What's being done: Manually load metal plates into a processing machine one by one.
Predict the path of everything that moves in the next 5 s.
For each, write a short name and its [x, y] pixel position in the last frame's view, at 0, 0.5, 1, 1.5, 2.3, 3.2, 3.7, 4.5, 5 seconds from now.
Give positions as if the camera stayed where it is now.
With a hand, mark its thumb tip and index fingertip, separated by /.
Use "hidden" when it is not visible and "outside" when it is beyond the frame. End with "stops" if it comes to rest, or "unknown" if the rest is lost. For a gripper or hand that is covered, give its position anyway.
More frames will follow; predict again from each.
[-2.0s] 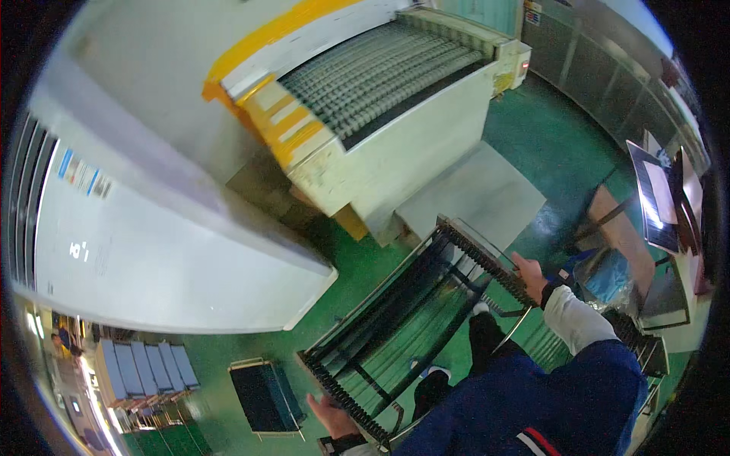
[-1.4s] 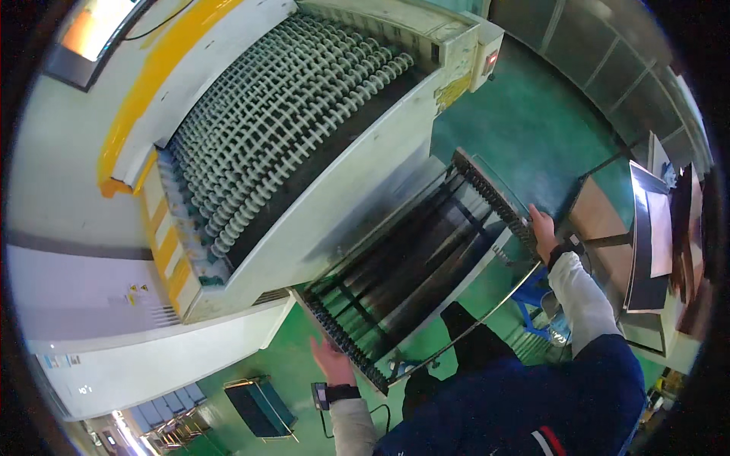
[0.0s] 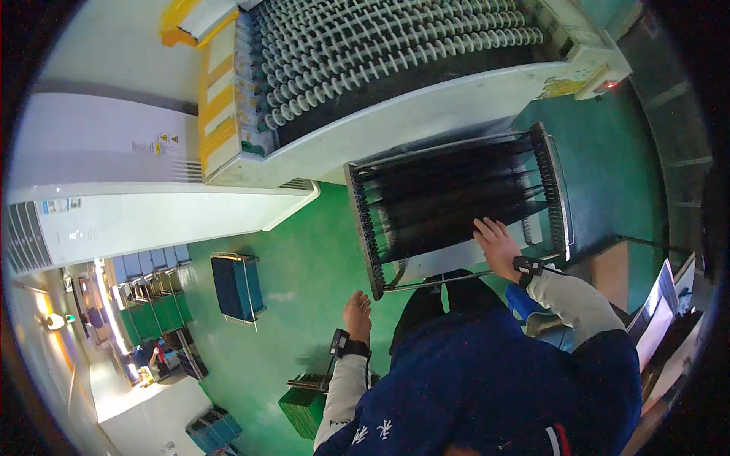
blue metal plate: hidden hidden [444, 232] [375, 151] [411, 48] outside outside outside outside
blue metal plate: hidden hidden [431, 244] [341, 186] [314, 223] [285, 253] [284, 240] [187, 274] [209, 218]
blue metal plate: hidden hidden [455, 226] [387, 164] [382, 181] [310, 260] [313, 250] [318, 220] [351, 191]
left hand: [356, 295]/[361, 293] [356, 285]/[361, 282] [365, 272]/[375, 269] [373, 223]/[382, 212] [360, 221]/[373, 215] [289, 311]/[297, 287] [293, 295]/[303, 267] [300, 262]/[318, 232] [323, 241]/[341, 217]
right hand: [487, 249]/[480, 235] [467, 240]/[466, 239] [475, 237]/[473, 235] [455, 177]/[471, 175] [502, 54]/[492, 58] outside outside [338, 202]/[347, 210] [376, 130]/[387, 132]

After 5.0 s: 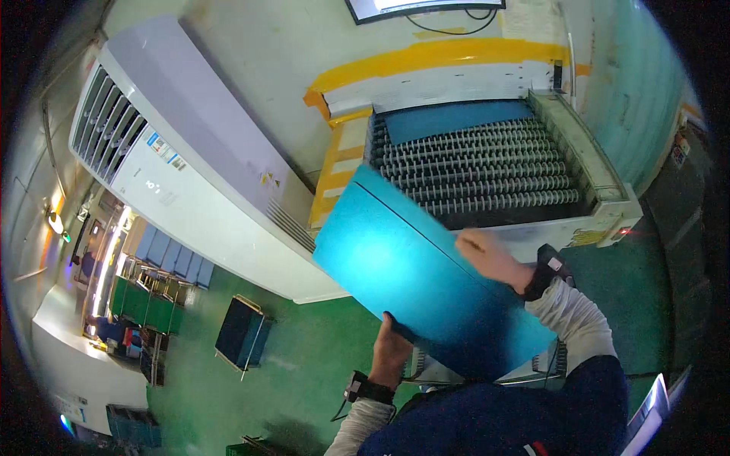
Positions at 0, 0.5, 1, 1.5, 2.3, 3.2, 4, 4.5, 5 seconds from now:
blue metal plate: [433, 237] [489, 160] [486, 148] [497, 137] [518, 112] stops
blue metal plate: [420, 285] [385, 321] [389, 317] [398, 313] [393, 297] [500, 202] [489, 206] [491, 196] [494, 186]
left hand: [386, 314]/[403, 303] [345, 332]/[363, 318] [352, 338]/[366, 326] [359, 330]/[375, 318] [358, 316]/[373, 303] [369, 288]/[368, 287] [397, 261]/[404, 260] [404, 249]/[409, 251] [405, 247]/[408, 248]
right hand: [462, 244]/[467, 248] [534, 168]/[536, 170] [501, 179]/[500, 184] [478, 176]/[484, 163] [454, 185]/[454, 177] [552, 206]/[546, 203] [527, 225]/[518, 239] [529, 222]/[517, 232] [518, 214]/[512, 224]

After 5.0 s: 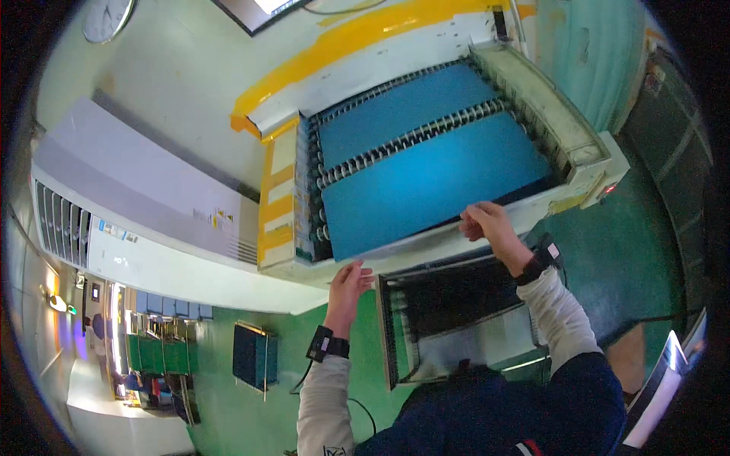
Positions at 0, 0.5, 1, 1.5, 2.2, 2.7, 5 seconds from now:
blue metal plate: [436, 182] [393, 134] stops
blue metal plate: hidden [468, 324] [468, 323] [469, 323] [444, 347] [460, 265] [435, 208]
left hand: [356, 267]/[362, 264] [378, 351]/[383, 350] [400, 398]/[403, 399] [415, 397]/[417, 398] [416, 407]/[414, 405] [410, 392]/[410, 393] [404, 396]/[405, 396]
right hand: [471, 206]/[467, 218] [463, 330]/[466, 323] [463, 341]/[462, 333] [480, 323]/[480, 320] [493, 341]/[494, 327] [511, 280]/[507, 272] [457, 230]/[459, 231]

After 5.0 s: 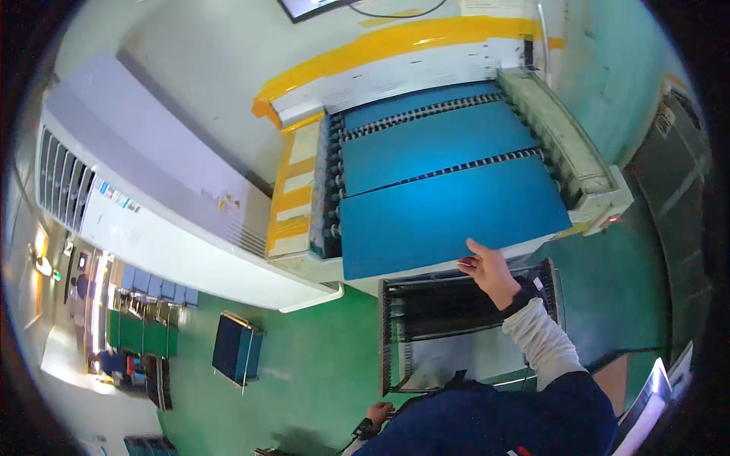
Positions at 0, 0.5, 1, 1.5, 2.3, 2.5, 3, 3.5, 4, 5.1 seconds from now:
blue metal plate: [454, 217] [455, 211] [453, 207] [456, 200] [453, 193] [453, 193] [451, 190] [428, 191] stops
blue metal plate: hidden hidden hidden hidden hidden hidden hidden hidden [469, 331] [467, 316]
right hand: [471, 240]/[472, 242] [469, 243]/[466, 251] [469, 237]/[463, 249] [463, 236]/[452, 250] [444, 223]/[450, 195] [446, 220]/[453, 193] [444, 216]/[450, 189] [437, 251]/[441, 234] [463, 349]/[462, 336] [475, 323]/[478, 315]

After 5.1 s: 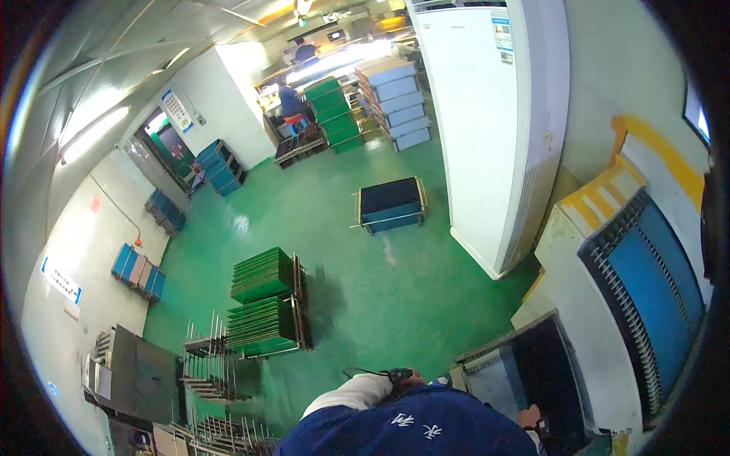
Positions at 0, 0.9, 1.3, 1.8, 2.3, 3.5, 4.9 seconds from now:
blue metal plate: [527, 399] [532, 395] [617, 371] [623, 357] [628, 346] [638, 338] [642, 332]
right hand: [522, 409]/[529, 409] [552, 414]/[557, 415] [595, 416]/[600, 412] [613, 395]/[613, 394] [614, 373]/[608, 374] [625, 364]/[617, 366] [626, 360]/[618, 355]

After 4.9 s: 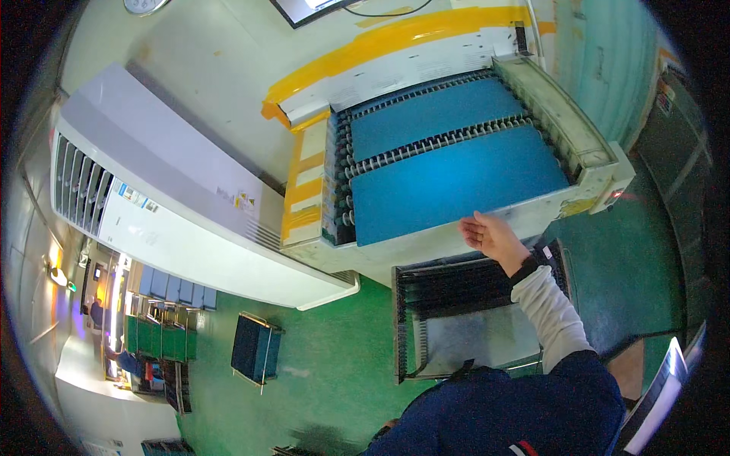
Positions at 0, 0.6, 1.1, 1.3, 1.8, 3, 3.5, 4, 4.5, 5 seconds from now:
blue metal plate: [459, 182] [441, 162] stops
blue metal plate: hidden hidden [478, 306] [480, 305] [483, 305] [480, 241] [469, 223] [464, 218] [462, 207] [463, 201]
right hand: [478, 213]/[467, 220] [474, 283]/[476, 284] [484, 316]/[483, 311] [490, 315]/[490, 310] [496, 303]/[497, 299] [510, 271]/[507, 266] [493, 249]/[492, 256] [485, 246]/[483, 253] [481, 235]/[481, 243] [478, 227]/[476, 234]

